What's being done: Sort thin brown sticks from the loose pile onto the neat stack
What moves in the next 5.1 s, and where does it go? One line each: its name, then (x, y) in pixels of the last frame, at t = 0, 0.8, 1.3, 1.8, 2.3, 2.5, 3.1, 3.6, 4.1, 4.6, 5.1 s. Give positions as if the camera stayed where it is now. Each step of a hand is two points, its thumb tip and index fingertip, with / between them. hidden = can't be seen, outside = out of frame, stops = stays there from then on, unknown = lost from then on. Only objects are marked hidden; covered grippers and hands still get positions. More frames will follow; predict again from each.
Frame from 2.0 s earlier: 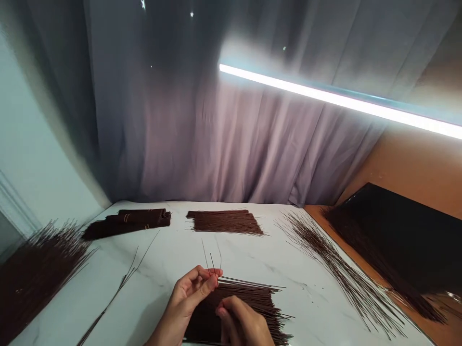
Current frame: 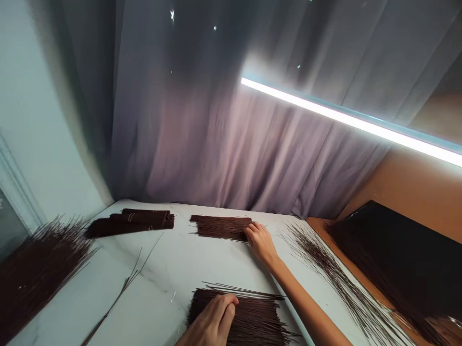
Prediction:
few thin brown sticks: hidden (238, 293) (236, 300) (229, 303) (228, 298) (228, 295) (231, 300) (235, 306) (240, 313) (222, 296) (233, 321)
left hand: (228, 312)/(241, 312) (239, 305)/(245, 320) (240, 308)/(243, 327) (238, 296)/(234, 325) (236, 295)/(235, 319) (235, 292)/(235, 316) (240, 297)/(239, 324) outside (259, 329)/outside (232, 293)/(228, 321) (244, 320)/outside
right hand: (241, 234)/(241, 227) (283, 330)/(272, 314) (269, 332)/(255, 314) (268, 330)/(252, 316) (261, 328)/(250, 324) (258, 329)/(251, 329) (260, 325)/(252, 331) (264, 328)/(262, 345) unknown

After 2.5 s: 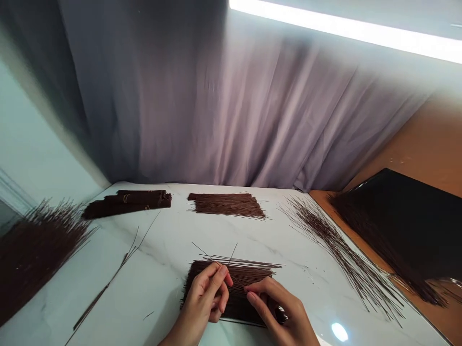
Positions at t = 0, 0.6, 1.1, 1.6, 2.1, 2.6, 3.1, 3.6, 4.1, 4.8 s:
few thin brown sticks: (222, 267) (223, 272) (226, 278) (230, 286) (213, 269) (224, 291) (220, 274) (221, 279) (222, 280) (214, 280)
left hand: (228, 264)/(229, 285) (231, 270)/(232, 293) (265, 345)/outside (248, 302)/(237, 337) (224, 267)/(221, 290) (235, 291)/(230, 322) (225, 267)/(223, 290) (227, 272)/(230, 299) (225, 273)/(230, 290) (231, 282)/(223, 288)
right hand: (251, 295)/(245, 295) (253, 292)/(246, 297) (256, 298)/(253, 312) unknown

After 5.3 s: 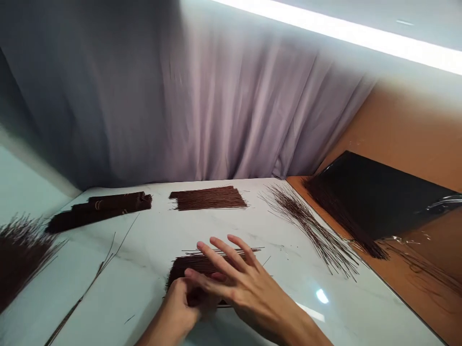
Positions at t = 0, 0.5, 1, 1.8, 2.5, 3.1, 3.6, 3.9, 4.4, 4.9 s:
few thin brown sticks: (199, 270) (204, 267) (208, 263) (197, 256) (314, 231) hidden hidden hidden hidden hidden
thin brown stick: hidden hidden hidden hidden hidden (232, 244) (239, 245) (234, 244) (220, 244) (208, 213)
thin brown stick: hidden hidden hidden hidden hidden hidden (227, 244) (212, 242) (201, 253) (203, 257)
right hand: (224, 276)/(201, 267) (242, 265)/(234, 266) (268, 247)/(258, 249) (227, 290)/(228, 302) (311, 232)/(312, 236) (263, 242)/(260, 249) (266, 236)/(264, 242) (259, 245)/(258, 249) (221, 228)/(221, 232) (222, 211)/(222, 204)

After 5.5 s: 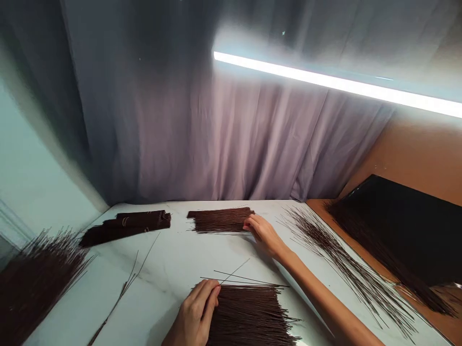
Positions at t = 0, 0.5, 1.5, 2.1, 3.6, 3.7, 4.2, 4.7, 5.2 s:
thin brown stick: (220, 284) (210, 272) (213, 274) (212, 275) (226, 233) (226, 232) (223, 234) (222, 238) (220, 238)
left hand: (217, 289)/(224, 297) (208, 273)/(213, 281) (209, 277)/(215, 286) (207, 279)/(215, 289) (222, 243)/(228, 247) (222, 240)/(230, 240) (223, 238)/(230, 230) stops
right hand: (246, 226)/(246, 232) (251, 233)/(249, 238) (236, 225)/(237, 235) (237, 231)/(236, 234) (235, 237)/(235, 229) (235, 237)/(235, 229) (242, 225)/(247, 233) (244, 226)/(249, 234) (243, 225)/(245, 231)

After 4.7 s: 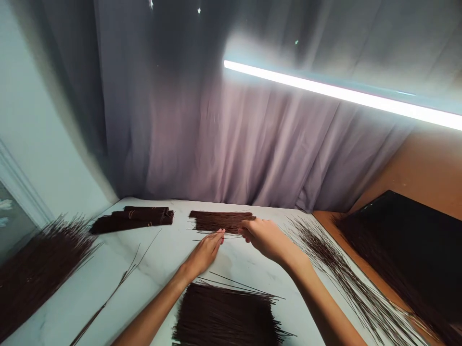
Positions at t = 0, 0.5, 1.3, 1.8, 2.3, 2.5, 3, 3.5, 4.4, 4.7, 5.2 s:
thin brown stick: (221, 238) (219, 238) (223, 239) (223, 238) (224, 240) (224, 240) (224, 239) (225, 239) (233, 230) (232, 224) (218, 209)
thin brown stick: hidden hidden (247, 221) (251, 224) (252, 220) (252, 220) (255, 222) (257, 221) (259, 216) (257, 213) (254, 207)
left hand: (221, 240)/(229, 232) (220, 240)/(227, 229) (219, 243)/(230, 232) (220, 244)/(230, 235) (219, 246)/(229, 237) (220, 245)/(230, 237) (222, 242)/(231, 238) (233, 248)/(234, 239) (234, 226)/(234, 227) (236, 223)/(237, 228) (228, 210)/(228, 217)
right hand: (242, 229)/(247, 238) (242, 227)/(244, 234) (258, 218)/(271, 232) (262, 220)/(277, 235) (265, 216)/(274, 230) (266, 216)/(273, 229) (268, 216)/(275, 227) (273, 215)/(279, 225) (279, 210)/(283, 224) (279, 208)/(284, 221) (280, 216)/(287, 216)

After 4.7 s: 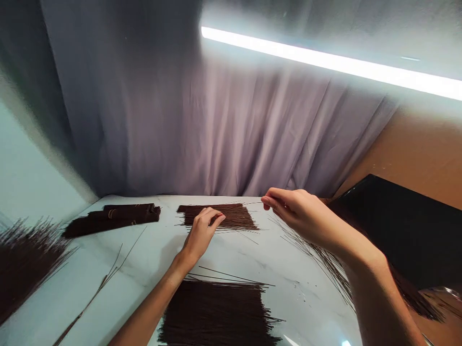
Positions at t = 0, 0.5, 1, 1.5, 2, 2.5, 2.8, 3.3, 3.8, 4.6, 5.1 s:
thin brown stick: (220, 217) (205, 202) (200, 194) (176, 186) (187, 190) (185, 191) (178, 188) (209, 201) (209, 203) (213, 207) (216, 210)
thin brown stick: (245, 205) (242, 198) (216, 198) (206, 197) (212, 206) (216, 208) (209, 218) (225, 206) (230, 206) stops
left hand: (224, 216)/(225, 221) (215, 203)/(215, 210) (214, 193)/(215, 199) (194, 179)/(196, 181) (202, 182)/(205, 187) (204, 182)/(207, 188) (196, 179)/(199, 182) (230, 199)/(236, 203) (229, 200)/(237, 213) (232, 203)/(239, 220) (232, 206)/(234, 217)
right hand: (267, 198)/(272, 211) (269, 206)/(276, 205) (241, 238)/(246, 224) (223, 220)/(230, 242) (211, 220)/(213, 233) (214, 216)/(216, 237) (219, 241)/(221, 260) (237, 199)/(234, 202) (242, 200)/(240, 213) (246, 200)/(248, 215) (246, 194)/(246, 208)

